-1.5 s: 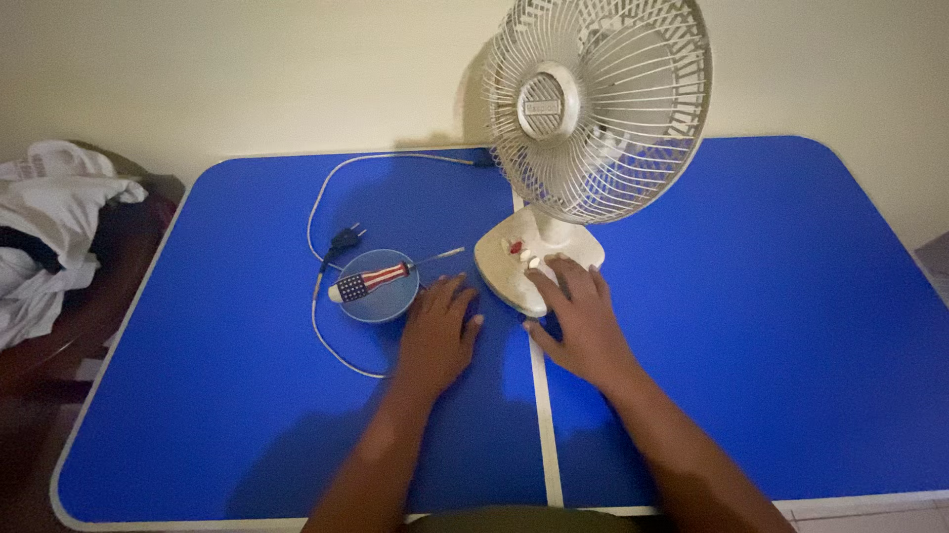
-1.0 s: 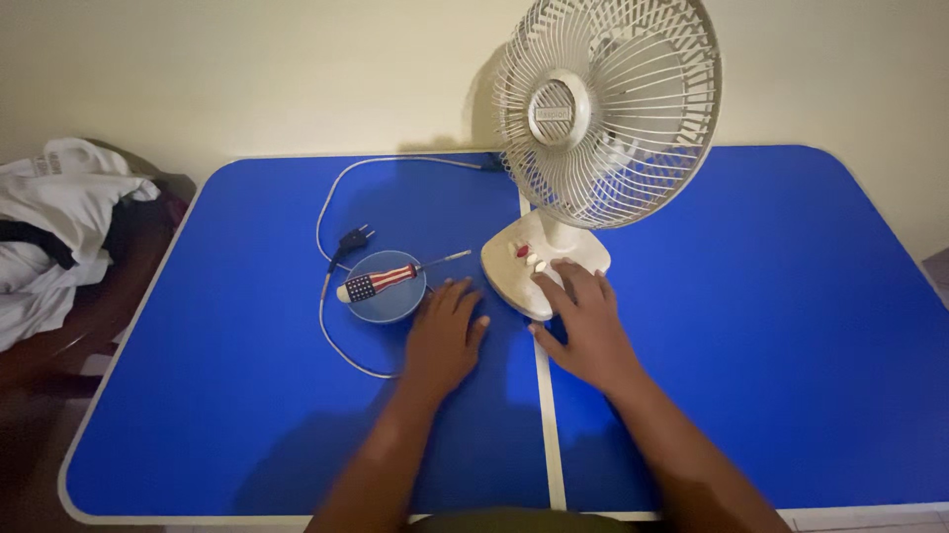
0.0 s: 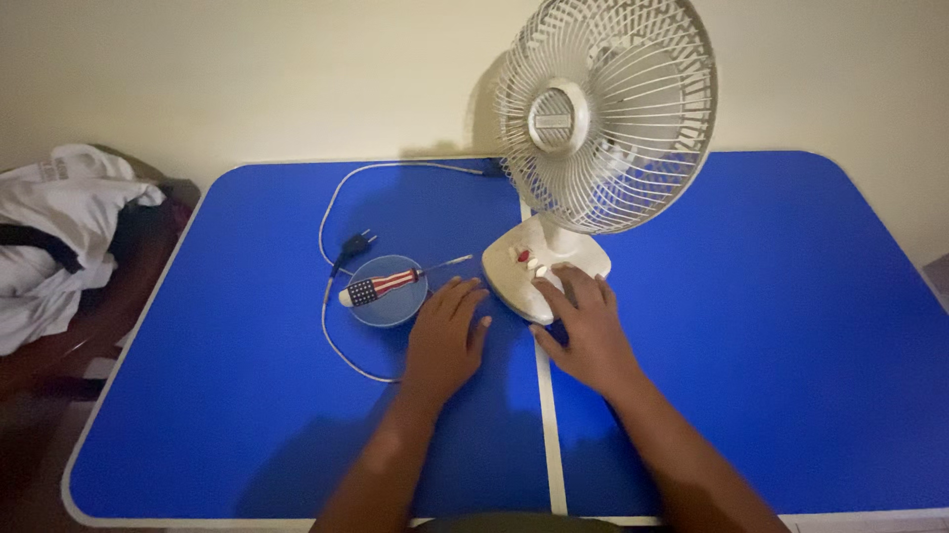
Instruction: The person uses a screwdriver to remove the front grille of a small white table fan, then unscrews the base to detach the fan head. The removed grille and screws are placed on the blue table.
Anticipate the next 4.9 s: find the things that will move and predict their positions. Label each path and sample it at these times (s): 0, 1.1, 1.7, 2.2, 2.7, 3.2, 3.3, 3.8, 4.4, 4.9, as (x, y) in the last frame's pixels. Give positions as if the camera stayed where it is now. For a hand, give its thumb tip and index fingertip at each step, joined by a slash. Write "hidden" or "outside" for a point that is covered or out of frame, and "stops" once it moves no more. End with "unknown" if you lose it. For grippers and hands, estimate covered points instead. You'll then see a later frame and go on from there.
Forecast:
screwdriver with American flag handle: (406, 277) (410, 286) (440, 304) (525, 308) (540, 298) (542, 304) (546, 302) (544, 308) (538, 310) (533, 311)
left hand: (486, 321)/(482, 291) (434, 287)/(427, 274) (473, 307)/(476, 294) (529, 315)/(536, 294) (547, 305)/(556, 287) (545, 311)/(553, 292) (547, 308)/(553, 294) (548, 311)/(550, 305) (545, 316)/(544, 308) (540, 312)/(540, 302)
right hand: (535, 334)/(537, 279) (525, 337)/(527, 309) (525, 335)/(527, 309) (546, 306)/(549, 301) (571, 285)/(563, 294) (571, 284)/(561, 296) (575, 284)/(564, 298) (572, 285)/(561, 299) (566, 288)/(556, 300) (559, 287)/(547, 298)

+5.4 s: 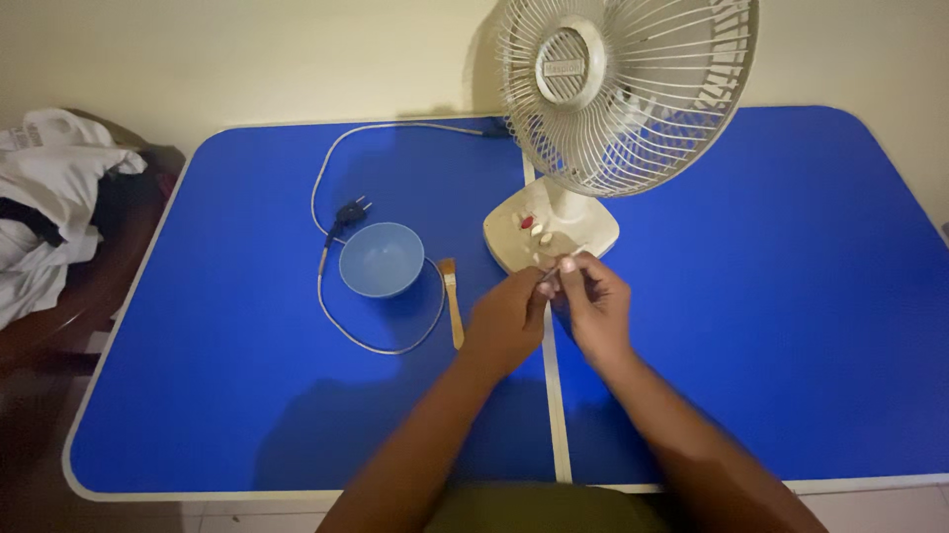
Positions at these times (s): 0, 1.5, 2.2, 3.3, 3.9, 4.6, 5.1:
small white table fan: (601, 124) (599, 126) (593, 126) (588, 111) (612, 116) (615, 126) (580, 139)
screwdriver with American flag handle: (537, 284) (608, 240) (615, 231) (614, 230) (612, 236) (603, 241) (629, 250)
left hand: (543, 285)/(545, 274) (559, 297)/(508, 224) (553, 303)/(503, 219) (554, 304)/(530, 227) (547, 306)/(529, 228) (546, 310)/(529, 230) (539, 311)/(525, 234)
right hand: (567, 264)/(553, 273) (608, 255)/(617, 246) (606, 241)/(610, 213) (601, 238)/(607, 228) (597, 244)/(604, 230) (593, 252)/(599, 236) (613, 254)/(613, 231)

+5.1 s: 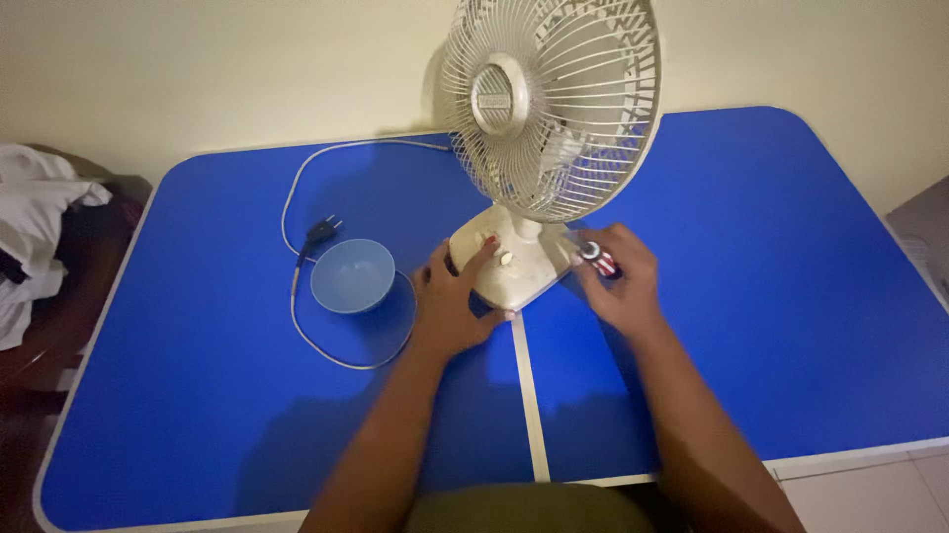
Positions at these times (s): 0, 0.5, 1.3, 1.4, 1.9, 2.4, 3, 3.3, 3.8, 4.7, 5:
small white table fan: (540, 148) (543, 147) (544, 135) (540, 134) (535, 132) (547, 125) (527, 136) stops
screwdriver with American flag handle: (593, 253) (628, 242) (655, 153) (639, 153) (662, 151) (714, 147) (685, 123) (673, 129) (651, 153) (640, 128) (635, 128)
left hand: (512, 317)/(493, 242) (523, 293)/(467, 222) (562, 206)/(496, 107) (544, 199)/(473, 109) (534, 201)/(471, 106) (572, 152)/(514, 57) (511, 150)/(456, 61) (489, 150)/(459, 64) (463, 128)/(469, 64) (461, 136)/(471, 74) (459, 132)/(473, 74)
right hand: (578, 257)/(577, 236) (602, 237)/(603, 227) (625, 160)/(621, 132) (608, 169)/(607, 145) (661, 172)/(669, 127) (701, 163)/(719, 104) (653, 135)/(664, 131) (639, 136)/(650, 125) (638, 186)/(656, 138) (647, 163)/(662, 123) (645, 151)/(653, 118)

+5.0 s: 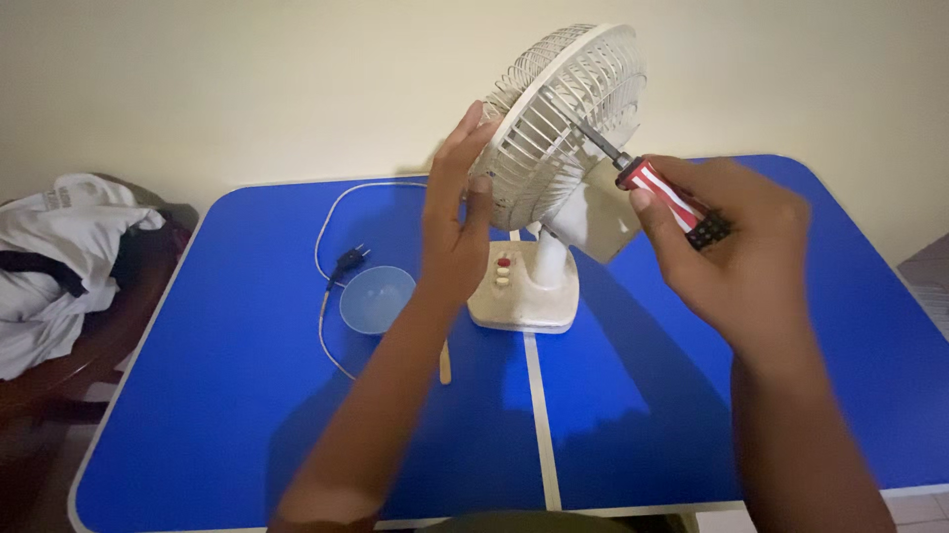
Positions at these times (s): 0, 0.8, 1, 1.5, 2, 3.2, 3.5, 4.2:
screwdriver with American flag handle: (633, 172) (631, 182) (634, 182) (640, 183) (720, 186) (674, 160) (671, 156) (683, 164)
left hand: (480, 174)/(492, 126) (521, 195)/(501, 132) (530, 204)/(503, 132) (529, 212)/(505, 140) (536, 213)/(504, 143) (516, 215)/(500, 170) (520, 220)/(506, 175) (503, 205)/(489, 167)
right hand: (643, 192)/(649, 163) (632, 194)/(638, 181) (630, 192)/(646, 181) (633, 198)/(655, 186) (719, 191)/(730, 196) (635, 173)/(659, 171) (632, 167)/(655, 168) (642, 178)/(667, 163)

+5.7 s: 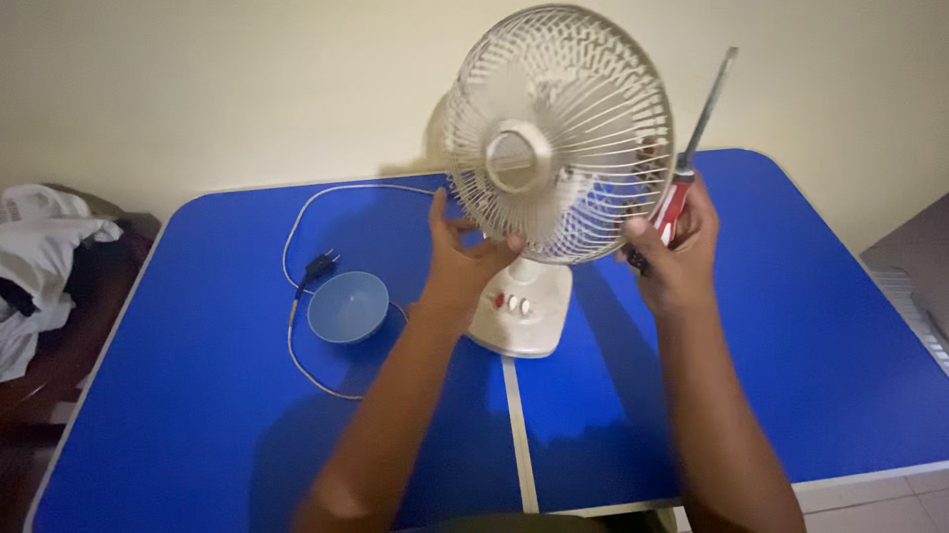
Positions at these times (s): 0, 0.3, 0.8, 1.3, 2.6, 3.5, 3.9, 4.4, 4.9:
small white table fan: (543, 181) (550, 190) (519, 199) (503, 200) (516, 204) stops
screwdriver with American flag handle: (682, 178) (690, 185) (656, 178) (671, 160) (649, 164) (655, 121) (675, 120) (675, 117) (658, 84)
left hand: (515, 243)/(446, 200) (520, 257)/(472, 205) (506, 273)/(446, 239) (446, 254)/(429, 243) (590, 157)/(551, 58) (565, 143)/(554, 59) (560, 143)/(552, 64) (562, 146)/(552, 65) (553, 146)/(551, 71)
right hand: (626, 220)/(646, 164) (651, 218)/(651, 167) (638, 198)/(620, 164) (646, 187)/(655, 146) (656, 188)/(662, 145) (666, 128)/(663, 106) (692, 125)/(681, 116) (676, 161)/(701, 96) (668, 89)/(692, 98)

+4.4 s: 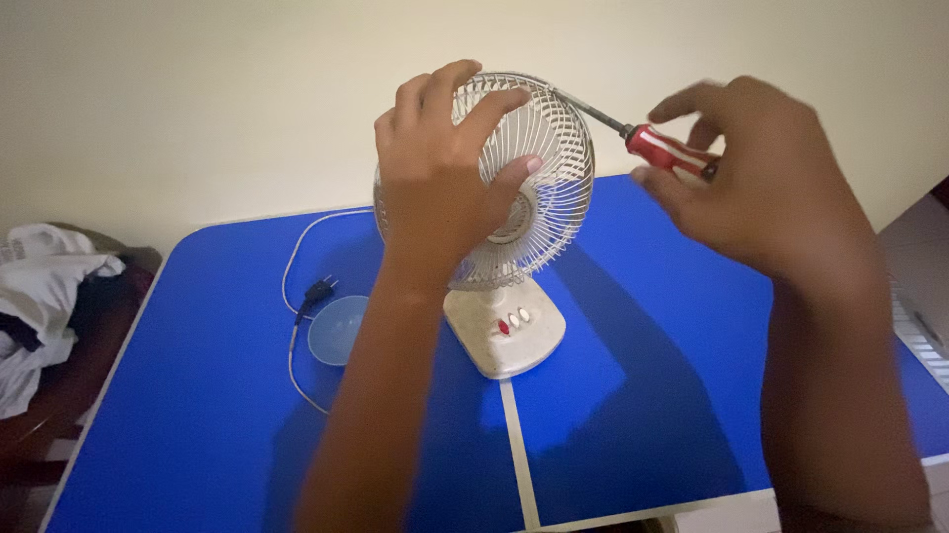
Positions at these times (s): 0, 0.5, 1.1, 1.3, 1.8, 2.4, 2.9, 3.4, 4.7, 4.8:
screwdriver with American flag handle: (638, 138) (618, 109) (661, 42) (676, 39) (680, 91) (667, 170) (694, 198) (693, 197) (682, 200) (681, 199)
left hand: (538, 168)/(522, 97) (530, 169)/(522, 101) (532, 168)/(524, 102) (527, 166)/(518, 105) (516, 163)/(511, 112) (512, 166)/(509, 114) (516, 161)/(512, 112) (546, 167)/(505, 114) (560, 171)/(506, 99) (559, 170)/(503, 94)
right hand: (642, 177)/(660, 118) (627, 113)/(649, 120) (658, 50)/(683, 37) (681, 47)/(713, 36) (703, 89)/(696, 85) (684, 178)/(644, 174) (717, 196)/(663, 220) (717, 194)/(666, 217) (707, 202)/(659, 205) (705, 201)/(658, 202)

